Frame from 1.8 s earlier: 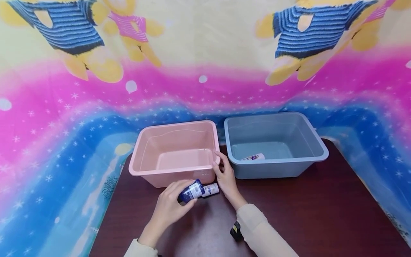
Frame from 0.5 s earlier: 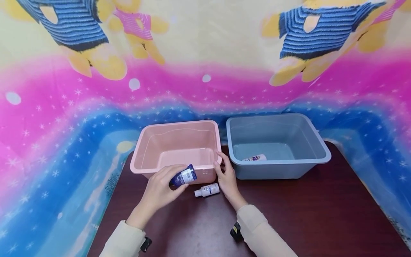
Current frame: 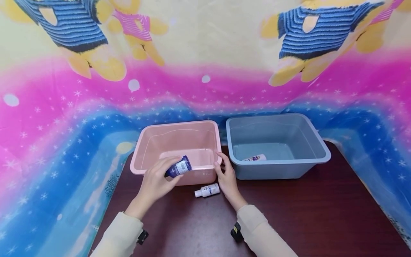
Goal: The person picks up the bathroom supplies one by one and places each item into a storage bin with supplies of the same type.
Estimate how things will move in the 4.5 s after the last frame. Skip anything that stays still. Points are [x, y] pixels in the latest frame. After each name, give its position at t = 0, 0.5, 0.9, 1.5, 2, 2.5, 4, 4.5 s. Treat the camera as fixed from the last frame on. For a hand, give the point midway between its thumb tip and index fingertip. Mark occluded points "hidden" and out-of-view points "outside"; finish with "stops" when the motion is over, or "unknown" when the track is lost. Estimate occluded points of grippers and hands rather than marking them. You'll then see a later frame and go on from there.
dark blue tube with white label: [179, 168] [177, 161] [179, 156] [184, 153] [187, 151] [189, 150] [188, 147] [189, 164]
left hand: [183, 168] [182, 161] [184, 156] [188, 152] [191, 150] [193, 149] [193, 146] [194, 142]

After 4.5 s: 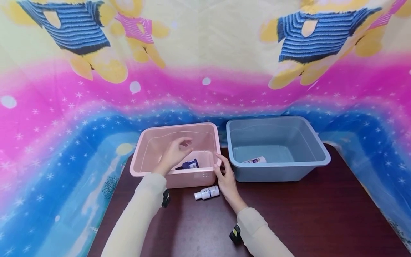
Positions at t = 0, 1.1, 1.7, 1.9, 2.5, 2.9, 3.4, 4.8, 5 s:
left hand: [194, 144] [199, 158] [202, 175] [202, 179] [205, 189] [210, 194] [212, 195] [212, 192] [213, 191]

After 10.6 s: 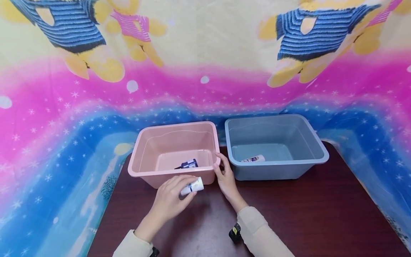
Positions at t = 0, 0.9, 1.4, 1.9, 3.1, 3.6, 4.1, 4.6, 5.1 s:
small white bottle: [191, 188] [187, 171] [182, 161] [183, 153] [179, 146] stops
left hand: [198, 186] [192, 170] [190, 158] [191, 152] [185, 144] stops

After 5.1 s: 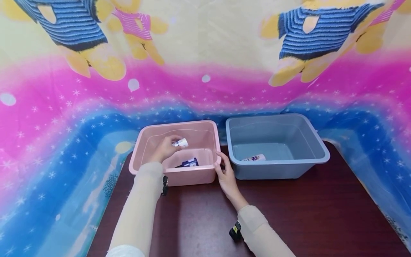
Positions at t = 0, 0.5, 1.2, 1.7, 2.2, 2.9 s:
small white bottle: [179, 143] [179, 144] [174, 154] stops

